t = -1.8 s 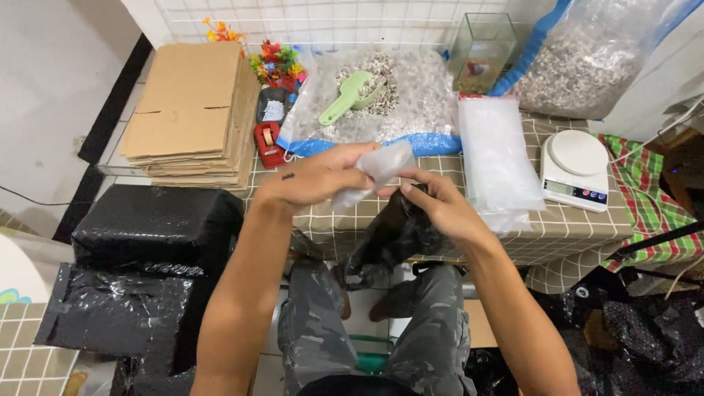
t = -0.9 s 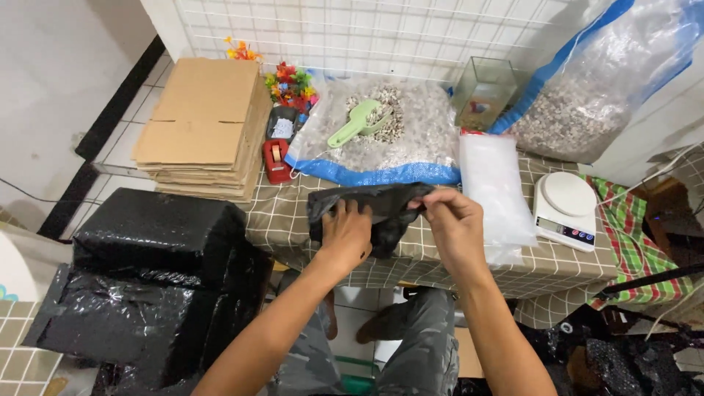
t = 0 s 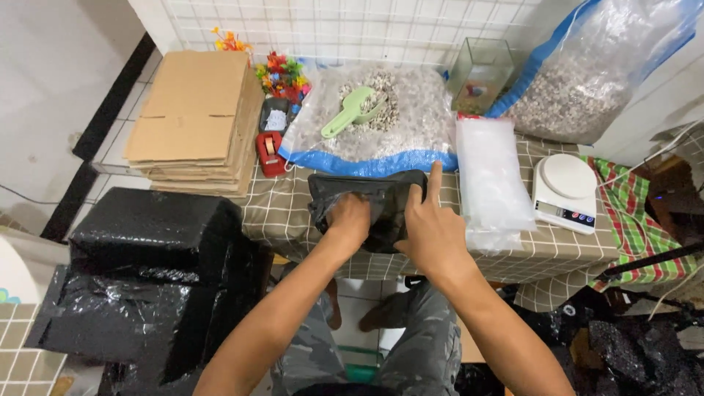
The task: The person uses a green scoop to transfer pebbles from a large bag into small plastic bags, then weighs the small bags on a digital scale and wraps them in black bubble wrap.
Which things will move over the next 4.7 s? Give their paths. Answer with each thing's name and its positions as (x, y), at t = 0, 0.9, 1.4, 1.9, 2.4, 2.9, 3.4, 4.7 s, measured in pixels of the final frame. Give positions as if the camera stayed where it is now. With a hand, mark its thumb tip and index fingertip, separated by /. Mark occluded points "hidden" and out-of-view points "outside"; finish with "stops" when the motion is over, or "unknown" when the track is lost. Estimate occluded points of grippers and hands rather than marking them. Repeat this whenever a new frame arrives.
black plastic bag: (374, 209) (375, 200) (384, 169) (381, 153) (381, 161) stops
left hand: (358, 223)/(355, 220) (359, 180)/(351, 139) (321, 158)/(299, 120) (325, 197)/(303, 168) (219, 341)/(206, 317) outside outside (275, 244)/(263, 223)
right hand: (402, 250)/(419, 194) (397, 169)/(402, 171) (404, 146)/(409, 146) (398, 166)/(393, 159) (240, 319)/(252, 326) outside outside (391, 220)/(397, 200)

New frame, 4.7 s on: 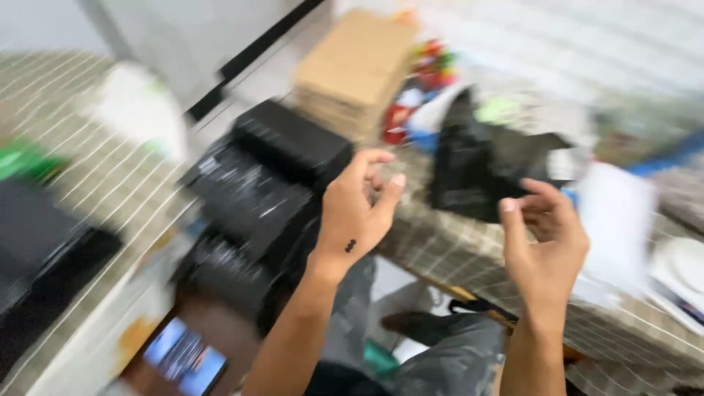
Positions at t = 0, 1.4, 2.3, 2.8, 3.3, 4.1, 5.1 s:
black plastic bag: (484, 165) (484, 165) (463, 198) (457, 203) (461, 205) (461, 200) (467, 206)
left hand: (395, 181)/(388, 162) (486, 143)/(452, 110) (491, 136)/(486, 139) (480, 169)/(487, 152) (495, 161)/(498, 166) (506, 161)/(489, 167) (483, 189)/(484, 178)
right hand: (499, 205)/(513, 188) (546, 165)/(583, 151) (540, 141)/(519, 135) (487, 159)/(493, 142) (496, 161)/(502, 159) (499, 163)/(501, 153) (494, 186)/(492, 178)

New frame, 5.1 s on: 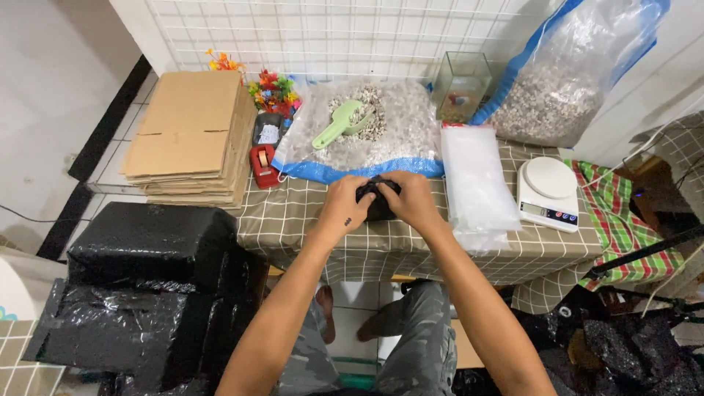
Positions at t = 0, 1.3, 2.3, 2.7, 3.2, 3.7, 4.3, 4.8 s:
left hand: (373, 193)/(371, 180) (362, 201)/(348, 167) (354, 198)/(357, 191) (341, 195)/(348, 185) (336, 196)/(343, 193) (339, 197)/(351, 199) (332, 190)/(344, 184) (353, 195)/(351, 189)
right hand: (382, 186)/(377, 179) (373, 192)/(358, 181) (381, 196)/(379, 190) (386, 191)/(387, 179) (384, 197)/(378, 196) (394, 197)/(384, 195) (397, 193)/(383, 191) (381, 187)/(382, 181)

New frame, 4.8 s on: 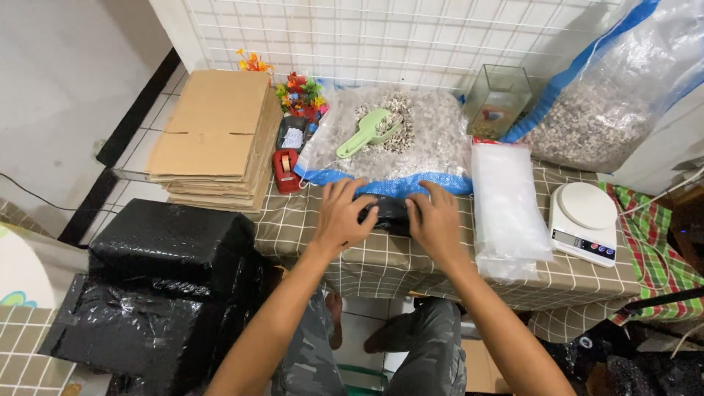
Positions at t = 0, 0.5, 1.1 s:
right hand: (406, 204)/(407, 197) (386, 220)/(394, 193) (386, 221)/(393, 197)

